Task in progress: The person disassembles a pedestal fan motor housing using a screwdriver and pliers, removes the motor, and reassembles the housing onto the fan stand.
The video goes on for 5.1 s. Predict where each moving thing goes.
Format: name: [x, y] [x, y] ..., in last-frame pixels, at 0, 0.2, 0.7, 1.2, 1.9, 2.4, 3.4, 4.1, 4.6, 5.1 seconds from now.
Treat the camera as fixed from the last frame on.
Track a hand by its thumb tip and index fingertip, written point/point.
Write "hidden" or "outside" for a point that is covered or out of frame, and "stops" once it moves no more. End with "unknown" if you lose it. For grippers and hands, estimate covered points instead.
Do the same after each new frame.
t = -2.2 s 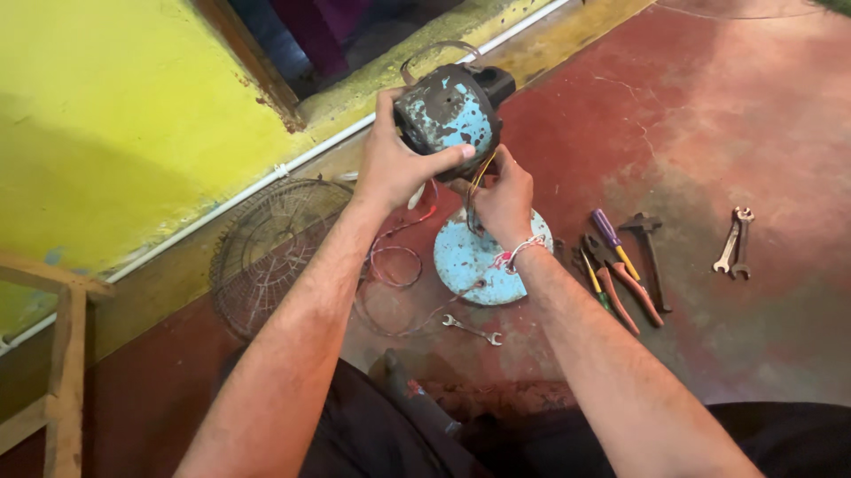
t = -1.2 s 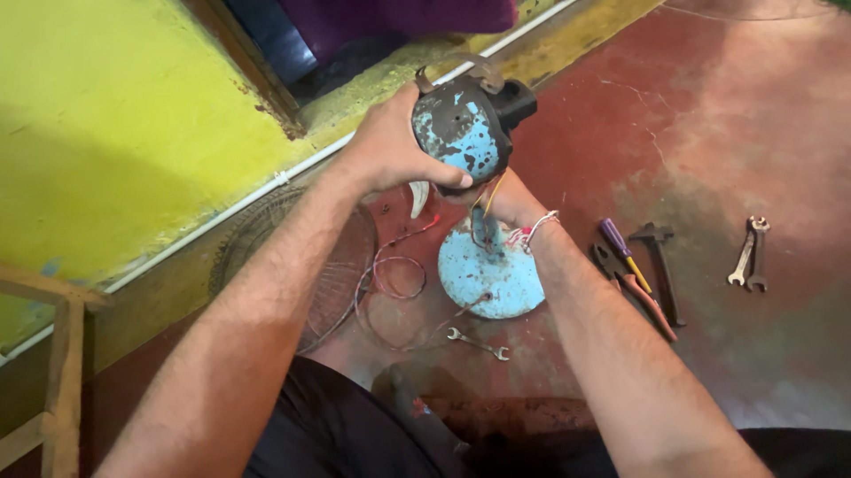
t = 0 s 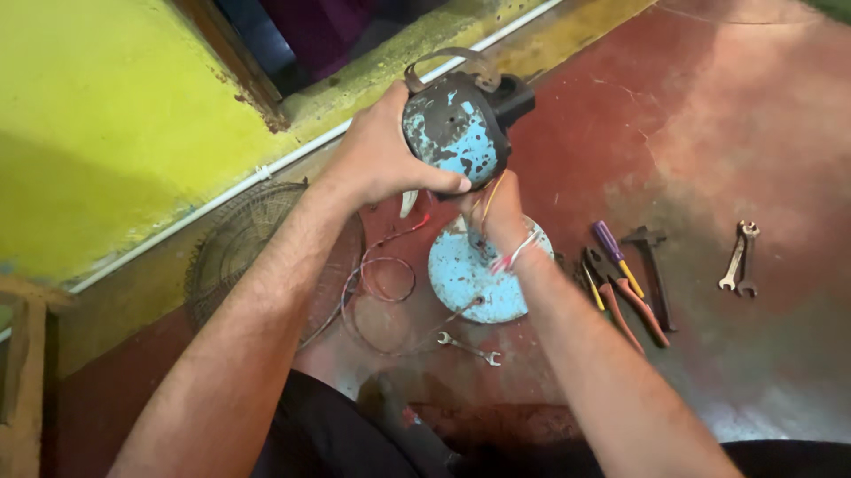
left hand: [459, 182]/[424, 98] [458, 181]/[419, 104] [461, 183]/[421, 101] [455, 183]/[416, 98] [468, 178]/[409, 87] [464, 179]/[411, 85] [464, 180]/[404, 76] [449, 180]/[412, 87] [455, 174]/[419, 80] [454, 176]/[412, 75]
right hand: [483, 154]/[462, 147] [495, 155]/[476, 145] [493, 152]/[476, 141] [453, 170]/[468, 155] [457, 186]/[451, 168] [455, 177]/[450, 166] [487, 151]/[470, 137] [438, 192]/[434, 162] [434, 186]/[431, 157] [479, 144]/[464, 132]

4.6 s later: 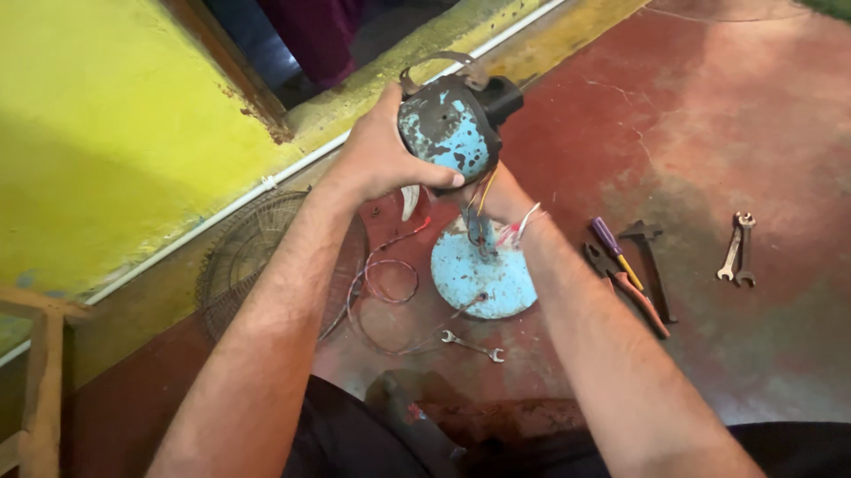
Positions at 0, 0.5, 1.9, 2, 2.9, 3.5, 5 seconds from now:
left hand: [454, 179]/[417, 92] [453, 181]/[410, 86] [458, 184]/[401, 80] [455, 183]/[405, 83] [457, 184]/[407, 83] [459, 182]/[408, 89] [464, 186]/[412, 100]
right hand: [435, 192]/[431, 164] [477, 150]/[462, 140] [440, 199]/[434, 177] [446, 179]/[464, 152] [448, 209]/[441, 185] [452, 209]/[447, 189] [455, 204]/[447, 183]

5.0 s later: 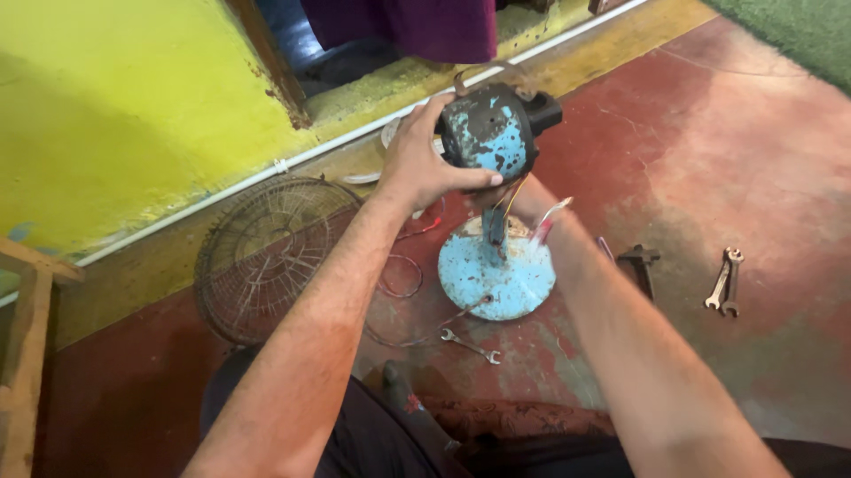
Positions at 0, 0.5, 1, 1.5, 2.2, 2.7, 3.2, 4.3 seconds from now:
left hand: [495, 182]/[456, 98] [494, 183]/[455, 97] [492, 181]/[457, 99] [490, 181]/[459, 101] [490, 181]/[459, 101] [491, 179]/[459, 99] [495, 180]/[457, 96] [519, 176]/[452, 92]
right hand: [472, 203]/[466, 183] [482, 212]/[473, 191] [498, 152]/[489, 142] [502, 159]/[497, 147] [503, 156]/[492, 142] [522, 149]/[499, 138] [516, 162]/[496, 151] [489, 173]/[481, 172]

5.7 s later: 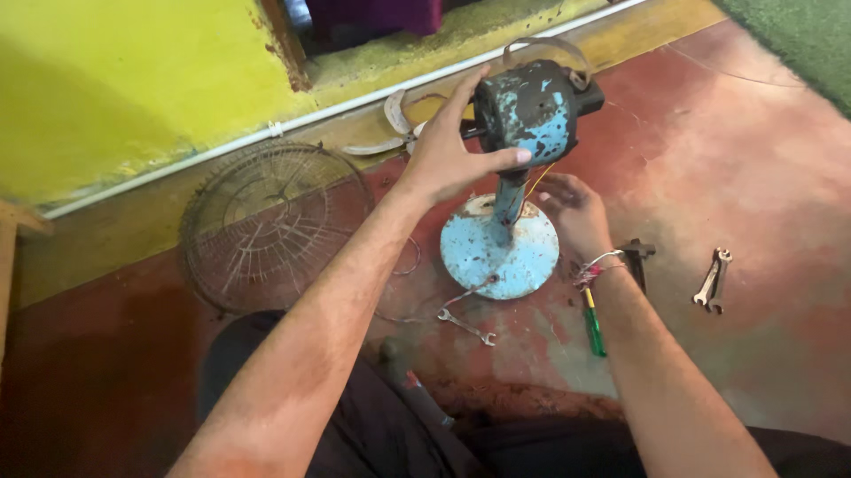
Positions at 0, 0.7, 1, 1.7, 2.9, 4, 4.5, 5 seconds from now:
blue pedestal fan (motor housing on stand): [528, 117] [533, 114] [533, 114] [531, 112] [536, 112] [541, 119] [554, 112] [548, 114]
left hand: [525, 162]/[484, 63] [465, 185]/[450, 160] [481, 195]/[477, 169] [494, 156]/[488, 129] [479, 139]/[502, 149] [477, 132]/[490, 141] [440, 157]/[451, 157] [523, 213]/[491, 192]
right hand: [543, 197]/[542, 178] [540, 222]/[533, 195] [543, 205]/[540, 181] [574, 114]/[574, 97] [548, 141]/[584, 146] [578, 133]/[561, 134] [567, 190]/[573, 174] [534, 235]/[551, 210]

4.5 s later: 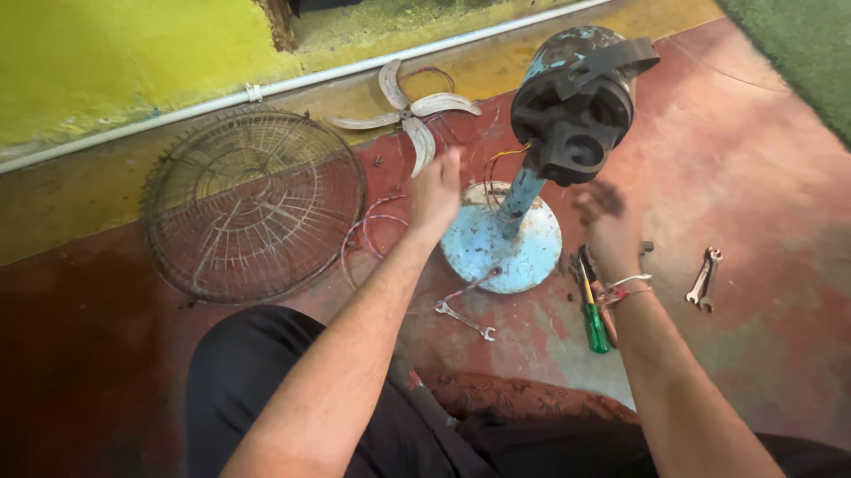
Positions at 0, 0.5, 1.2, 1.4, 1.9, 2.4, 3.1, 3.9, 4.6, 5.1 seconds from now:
blue pedestal fan (motor housing on stand): [574, 112] [561, 112] [539, 99] stops
left hand: [456, 147]/[463, 147] [534, 213]/[502, 189] [511, 211]/[500, 187] [503, 215]/[492, 187] [458, 224]/[449, 200] [439, 231]/[436, 223] [365, 196]/[363, 189] [377, 187]/[363, 182] [478, 166]/[473, 150] [499, 175]/[491, 171]
right hand: [580, 193]/[585, 177] [530, 234]/[545, 209] [505, 253]/[546, 240] [506, 252]/[548, 240] [520, 209]/[527, 193] [507, 285]/[511, 281] [421, 228]/[422, 223] [379, 186]/[382, 184] [482, 205]/[492, 201] [525, 192]/[528, 187]

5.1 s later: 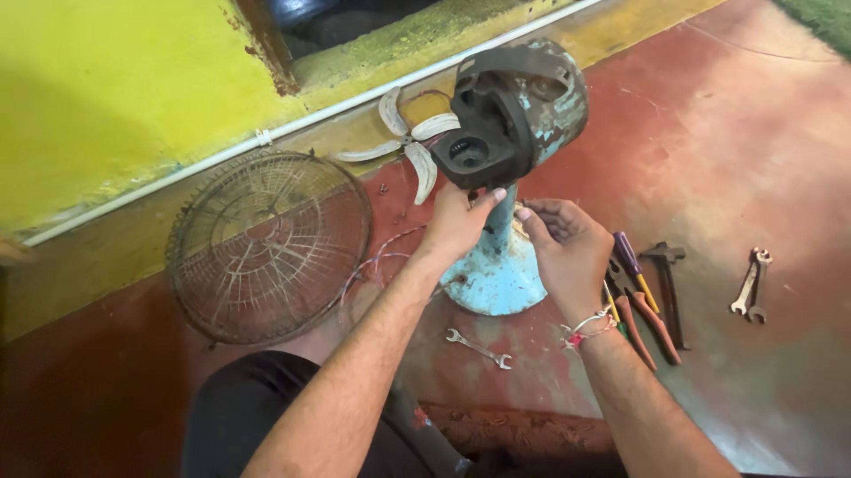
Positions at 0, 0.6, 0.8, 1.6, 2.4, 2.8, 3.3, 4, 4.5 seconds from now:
right hand: [523, 211]/[527, 205] [506, 190]/[511, 191] [502, 190]/[508, 194] [574, 180]/[572, 170] [512, 205]/[520, 165] [513, 206]/[521, 164] [508, 207]/[519, 164] [509, 202]/[519, 162] [515, 192]/[526, 158]

